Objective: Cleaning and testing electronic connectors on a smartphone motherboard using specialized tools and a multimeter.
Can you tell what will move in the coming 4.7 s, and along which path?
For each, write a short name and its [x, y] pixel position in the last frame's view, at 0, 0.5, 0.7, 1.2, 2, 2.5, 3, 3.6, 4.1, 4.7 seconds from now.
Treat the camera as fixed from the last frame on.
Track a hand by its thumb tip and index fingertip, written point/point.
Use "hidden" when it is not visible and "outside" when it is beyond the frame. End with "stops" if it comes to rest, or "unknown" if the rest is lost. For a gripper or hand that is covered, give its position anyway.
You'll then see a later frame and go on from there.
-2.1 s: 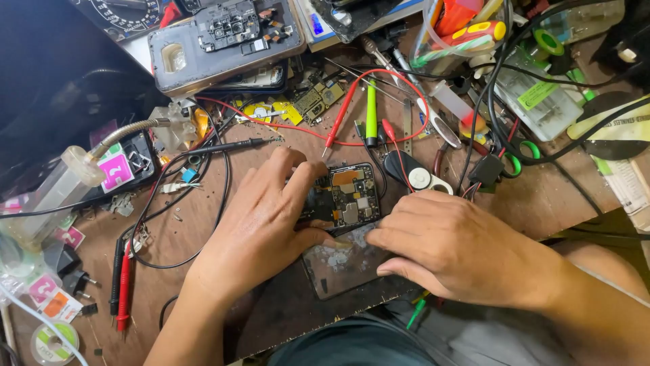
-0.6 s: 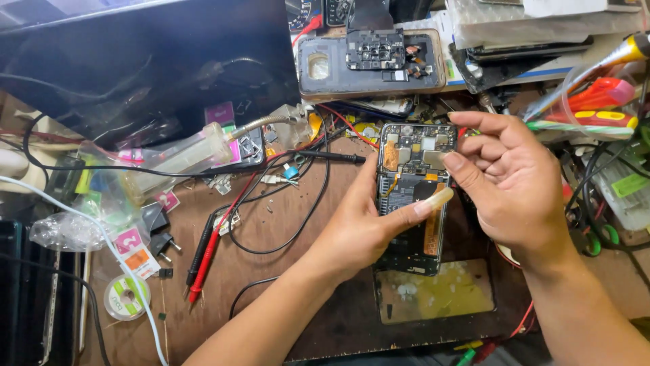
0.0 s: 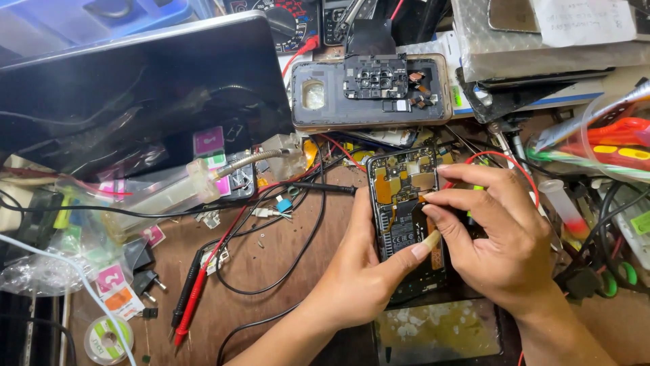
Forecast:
opened smartphone body with battery: [408, 224] [415, 228] [420, 231] [418, 229] [423, 240] stops
smartphone motherboard: [404, 175] [413, 181] [422, 186] [414, 179] [425, 191] [424, 193] [422, 192] [422, 191] [428, 198] [426, 196]
left hand: [425, 241]/[410, 186] [430, 245]/[414, 189] [432, 246]/[416, 189] [391, 221]/[412, 177] [452, 275]/[429, 209] [448, 278]/[431, 212] [445, 271]/[427, 207] [444, 271]/[424, 213] [446, 274]/[419, 230] [448, 270]/[427, 209]
right hand: [434, 202]/[433, 195] [439, 202]/[441, 197] [440, 207]/[447, 201] [456, 242]/[456, 237] [451, 218]/[457, 211] [425, 223]/[424, 216] [428, 220]/[439, 213] [431, 217]/[441, 210] [433, 222]/[447, 213] [431, 222]/[443, 213]

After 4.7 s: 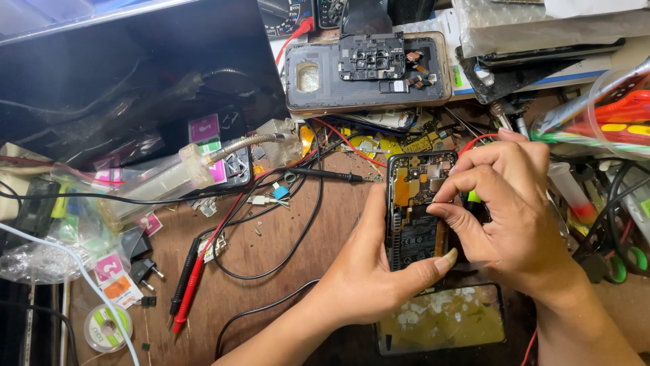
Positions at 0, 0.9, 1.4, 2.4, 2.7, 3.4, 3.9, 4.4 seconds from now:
opened smartphone body with battery: [419, 227] [419, 230] [414, 235] [400, 239] [402, 238] [411, 239] [413, 242] [406, 234]
smartphone motherboard: [422, 179] [425, 184] [428, 194] [424, 201] [425, 197] [430, 196] [432, 203] [422, 193]
left hand: [445, 253]/[424, 193] [445, 253]/[424, 198] [444, 267]/[424, 210] [435, 266]/[408, 207] [432, 257]/[404, 215] [443, 261]/[414, 203] [446, 265]/[415, 214] [446, 262]/[405, 184]
right hand: [429, 207]/[442, 197] [428, 212]/[447, 190] [434, 233]/[452, 191] [436, 226]/[447, 186] [433, 217]/[444, 180] [426, 216]/[443, 182] [428, 223]/[450, 189] [429, 214]/[449, 184]

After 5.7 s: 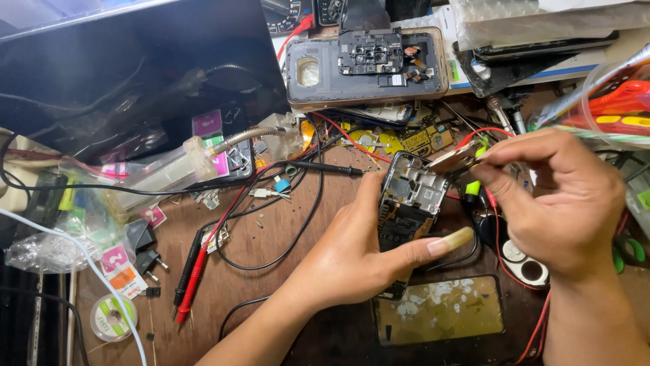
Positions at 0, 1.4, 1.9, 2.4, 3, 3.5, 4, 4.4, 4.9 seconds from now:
opened smartphone body with battery: [404, 224] [407, 215] [407, 213] [410, 215] [419, 223] [419, 224] [424, 224] [415, 213] [409, 213]
left hand: [441, 244]/[406, 181] [396, 218]/[401, 170] [388, 205]/[407, 161] [444, 261]/[405, 177] [447, 278]/[404, 172] [428, 239]/[419, 171] [412, 215]/[409, 164] [400, 201]/[390, 146] [413, 212]/[392, 153]
right hand: [473, 161]/[495, 157] [420, 204]/[422, 169] [433, 210]/[448, 202] [502, 226]/[471, 203] [409, 224]/[422, 197] [417, 217]/[423, 209] [428, 201]/[440, 180] [430, 196]/[428, 186] [459, 175]/[482, 157]

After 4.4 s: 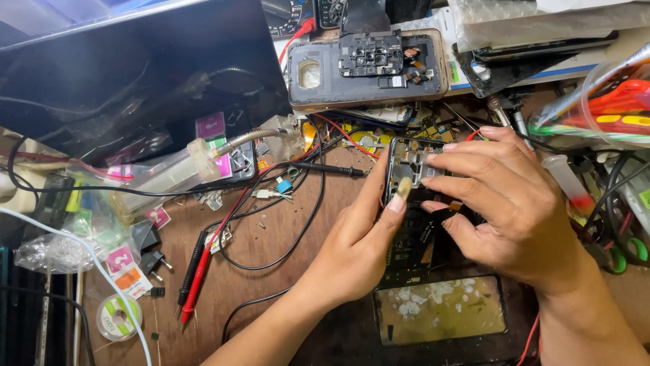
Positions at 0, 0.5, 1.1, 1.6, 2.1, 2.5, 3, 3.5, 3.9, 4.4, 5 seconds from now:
opened smartphone body with battery: [414, 211] [409, 211] [377, 189] [394, 212] [391, 213] [392, 215] [403, 218] [411, 220] stops
metal tweezers: [471, 126] [471, 126] [489, 140] [492, 147] [550, 175] [550, 127] [566, 113] [566, 184] [539, 207] [535, 218] [514, 215]
left hand: [400, 199]/[390, 146] [413, 211]/[392, 153] [391, 194]/[364, 136] [411, 220]/[382, 147] [419, 231]/[383, 158] [419, 234]/[389, 162] [431, 245]/[400, 168] [441, 268]/[411, 166] [433, 263]/[411, 165] [441, 267]/[412, 169] [441, 269]/[406, 178]
right hand: [430, 195]/[428, 184] [458, 174]/[481, 155] [496, 153]/[506, 140] [491, 159]/[506, 147] [592, 187]/[588, 190] [548, 175]/[537, 153] [526, 189]/[515, 124] [490, 190]/[475, 180] [483, 199]/[488, 193] [479, 217]/[486, 207] [467, 216]/[474, 207]

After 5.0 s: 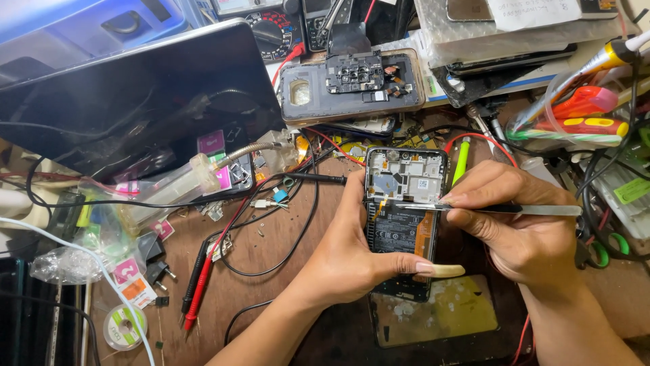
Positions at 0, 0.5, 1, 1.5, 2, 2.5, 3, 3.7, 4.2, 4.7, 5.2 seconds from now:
opened smartphone body with battery: [402, 224] [397, 219] [402, 221] [402, 224] [403, 222] [406, 223] [408, 222] [391, 215] [405, 223] [409, 229] [411, 230]
metal tweezers: [490, 208] [480, 209] [479, 209] [471, 212] [470, 212] [469, 216] [474, 213] [477, 167] [444, 155] stops
left hand: [429, 262]/[396, 182] [433, 257]/[388, 179] [431, 258]/[394, 186] [429, 261]/[396, 182] [435, 261]/[394, 183] [437, 261]/[398, 184] [442, 268]/[395, 186] [426, 245]/[381, 173] [439, 265]/[394, 186] [442, 273]/[392, 188] [442, 271]/[401, 195]
right hand: [453, 214]/[459, 206] [442, 215]/[452, 205] [442, 210]/[452, 199] [437, 216]/[446, 207] [433, 215]/[443, 207] [430, 218]/[438, 207] [430, 218]/[441, 208] [475, 170]/[480, 161] [442, 194]/[454, 181] [413, 207]/[422, 208] [420, 199]/[433, 206]

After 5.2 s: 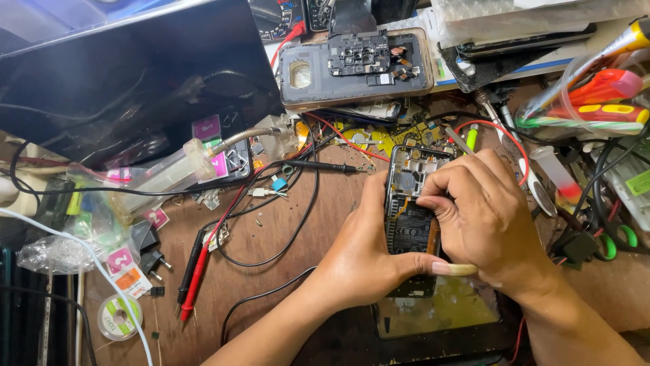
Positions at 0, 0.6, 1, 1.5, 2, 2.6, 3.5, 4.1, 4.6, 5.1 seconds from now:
opened smartphone body with battery: [414, 222] [414, 224] [414, 228] [412, 225] [414, 225] [412, 221] [403, 209] [391, 207] [383, 195] [381, 192]
left hand: [447, 265]/[404, 185] [439, 259]/[405, 179] [439, 258]/[406, 181] [439, 264]/[406, 177] [438, 266]/[415, 169] [434, 244]/[421, 168] [451, 275]/[400, 159] [433, 226]/[444, 215] [400, 205]/[386, 158] [397, 198]/[407, 202]
right hand: [425, 189]/[438, 197] [426, 183]/[435, 193] [423, 189]/[431, 190] [430, 192]/[433, 180] [437, 188]/[443, 178] [435, 186]/[443, 176] [442, 184]/[455, 160] [429, 190]/[427, 173] [441, 187]/[445, 167] [427, 187]/[434, 162]

